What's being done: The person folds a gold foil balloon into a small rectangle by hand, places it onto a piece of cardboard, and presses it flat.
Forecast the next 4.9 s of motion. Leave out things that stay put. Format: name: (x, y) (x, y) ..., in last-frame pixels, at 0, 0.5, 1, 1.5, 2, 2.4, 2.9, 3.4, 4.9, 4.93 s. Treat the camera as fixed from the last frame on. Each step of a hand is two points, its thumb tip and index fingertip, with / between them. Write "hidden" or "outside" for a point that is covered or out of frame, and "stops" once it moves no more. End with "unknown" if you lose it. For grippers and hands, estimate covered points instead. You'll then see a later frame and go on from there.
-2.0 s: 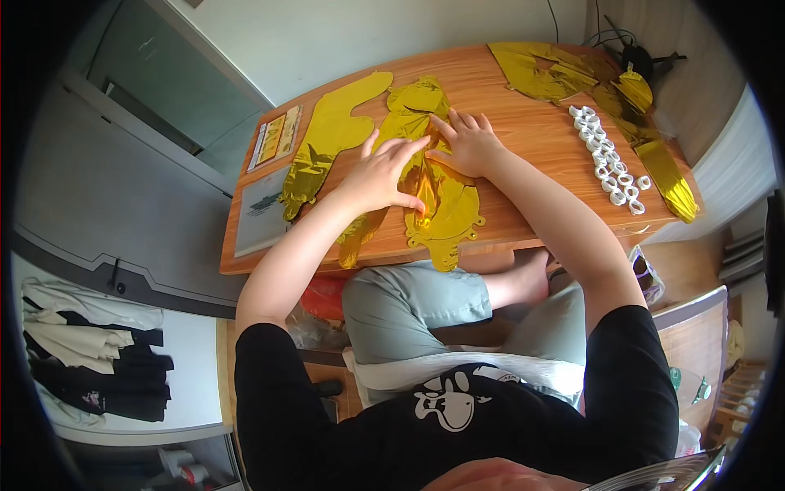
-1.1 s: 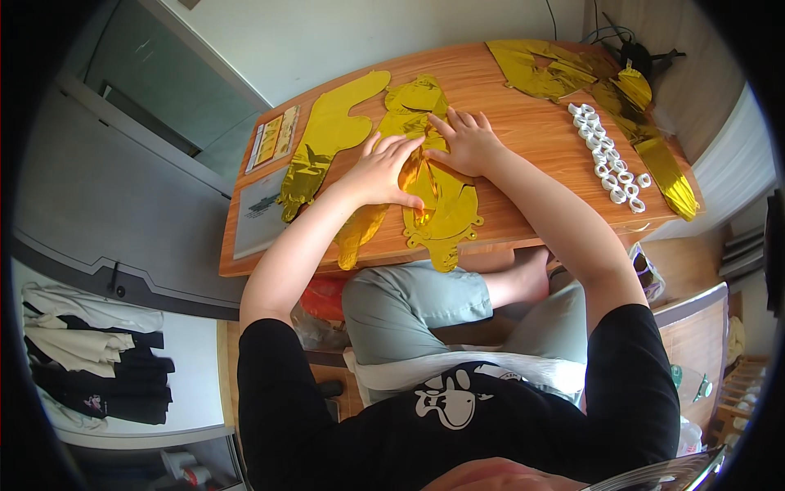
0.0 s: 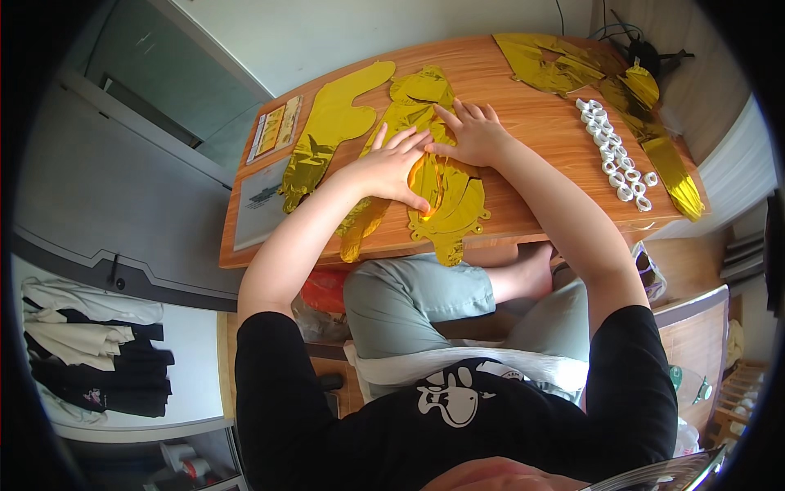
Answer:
gold foil letter balloon: (424, 161) (423, 163) (423, 164) (412, 161) (403, 160) (432, 157) (440, 158) (447, 160) stops

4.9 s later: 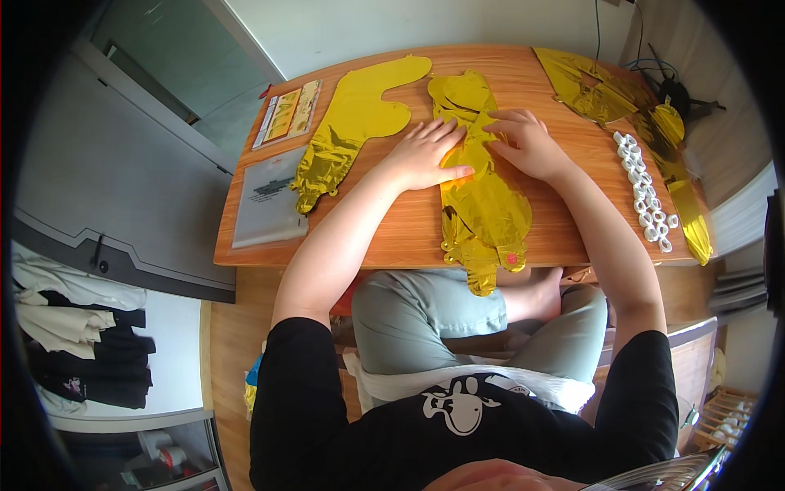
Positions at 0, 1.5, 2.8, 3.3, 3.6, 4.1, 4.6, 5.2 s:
gold foil letter balloon: (478, 176) (476, 166) (477, 164) (483, 160) (479, 163) (483, 177) (484, 175) (490, 175)
left hand: (471, 175)/(460, 125) (453, 157)/(448, 111) (443, 166)/(434, 94) (459, 163)/(475, 125) (461, 167)/(472, 130) (481, 173)/(480, 133) (487, 192)/(485, 142) (492, 196)/(490, 139)
right hand: (497, 146)/(488, 129) (469, 214)/(448, 207) (464, 215)/(451, 210) (466, 214)/(453, 209) (475, 200)/(457, 197) (514, 151)/(504, 151) (509, 170)/(498, 147) (550, 216)/(528, 212)

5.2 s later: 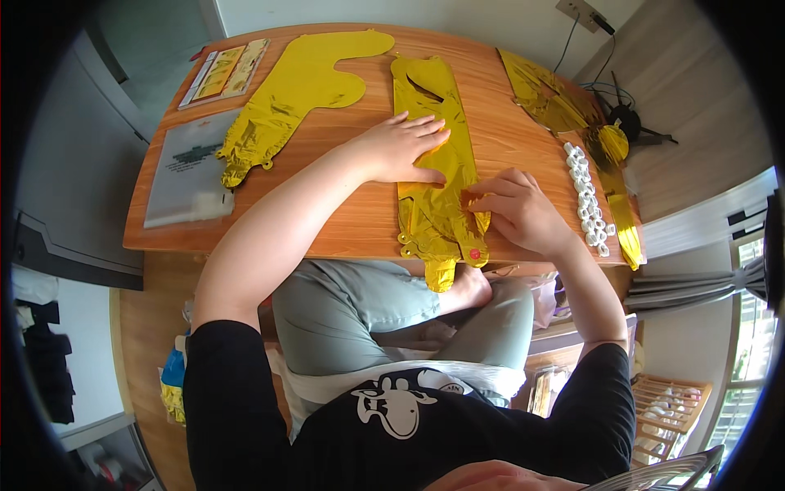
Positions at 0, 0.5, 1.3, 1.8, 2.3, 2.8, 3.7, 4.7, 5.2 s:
gold foil letter balloon: (442, 166) (435, 166) (441, 165) (441, 164) (438, 166) (438, 169) (436, 194) (439, 206) (440, 210)
left hand: (440, 188)/(444, 129) (442, 172)/(445, 131) (441, 177)/(444, 129) unknown
right hand: (501, 214)/(480, 208) (458, 207)/(441, 196) (457, 210)/(453, 198) (462, 200)/(461, 179) (453, 233)/(453, 155) (472, 201)/(466, 156) (488, 249)/(471, 212) (471, 264)/(458, 239) (480, 259)/(473, 242)

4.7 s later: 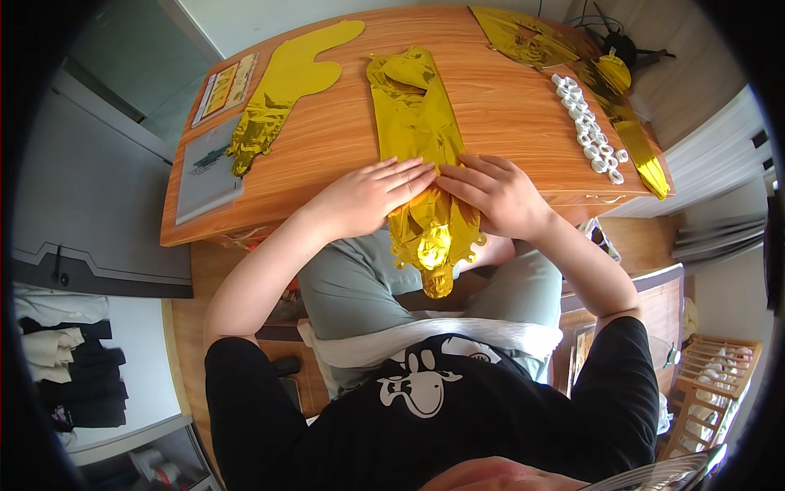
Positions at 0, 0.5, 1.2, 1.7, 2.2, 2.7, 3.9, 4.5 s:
gold foil letter balloon: (421, 153) (423, 157) (424, 159) (426, 158) (425, 159) (425, 159) (429, 124) (427, 120)
right hand: (468, 206)/(444, 180) (477, 200)/(461, 182) (478, 205)/(460, 184) (477, 204)/(456, 185) (478, 204)/(468, 190) (478, 207)/(457, 187) (453, 164)/(449, 158) (446, 157)/(448, 159)

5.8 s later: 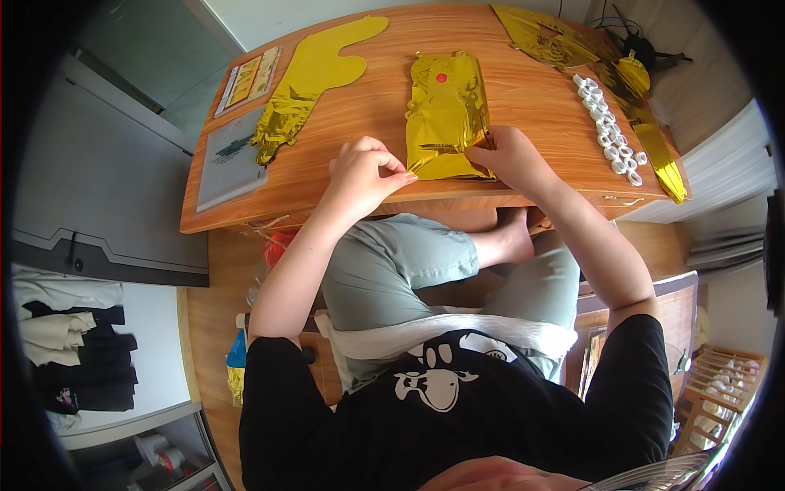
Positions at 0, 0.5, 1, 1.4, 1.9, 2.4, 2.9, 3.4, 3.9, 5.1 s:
gold foil letter balloon: (448, 118) (448, 116) (446, 118) (445, 119) (444, 118) (450, 118) (448, 119) (446, 119) (450, 133) (473, 247)
left hand: (408, 179)/(394, 175) (409, 179)/(397, 172) (407, 176)/(395, 174) (409, 179)/(409, 153) (437, 213)/(438, 172) (441, 213)/(451, 178) (445, 211)/(451, 179) (442, 208)/(451, 179) (422, 211)/(423, 202) (385, 423)/(482, 296)
right hand: (471, 154)/(476, 159) (470, 153)/(478, 156) (470, 153)/(477, 157) (469, 152)/(476, 155) (471, 152)/(480, 159) (492, 179)/(500, 149) (492, 177)/(509, 166) (491, 178)/(494, 170) (502, 207)/(501, 194) (718, 320)/(699, 303)

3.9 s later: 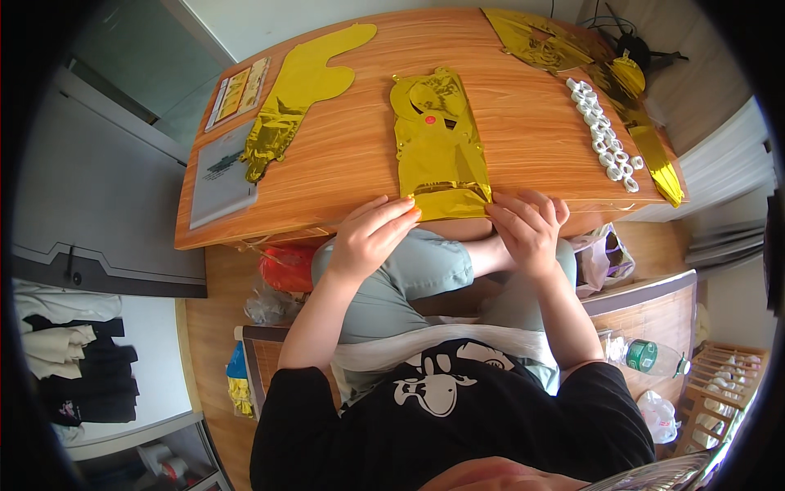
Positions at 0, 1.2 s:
gold foil letter balloon: (440, 145) (448, 299)
left hand: (414, 225)/(414, 216) (368, 456)/(458, 344)
right hand: (496, 218)/(494, 205) (716, 331)/(696, 316)

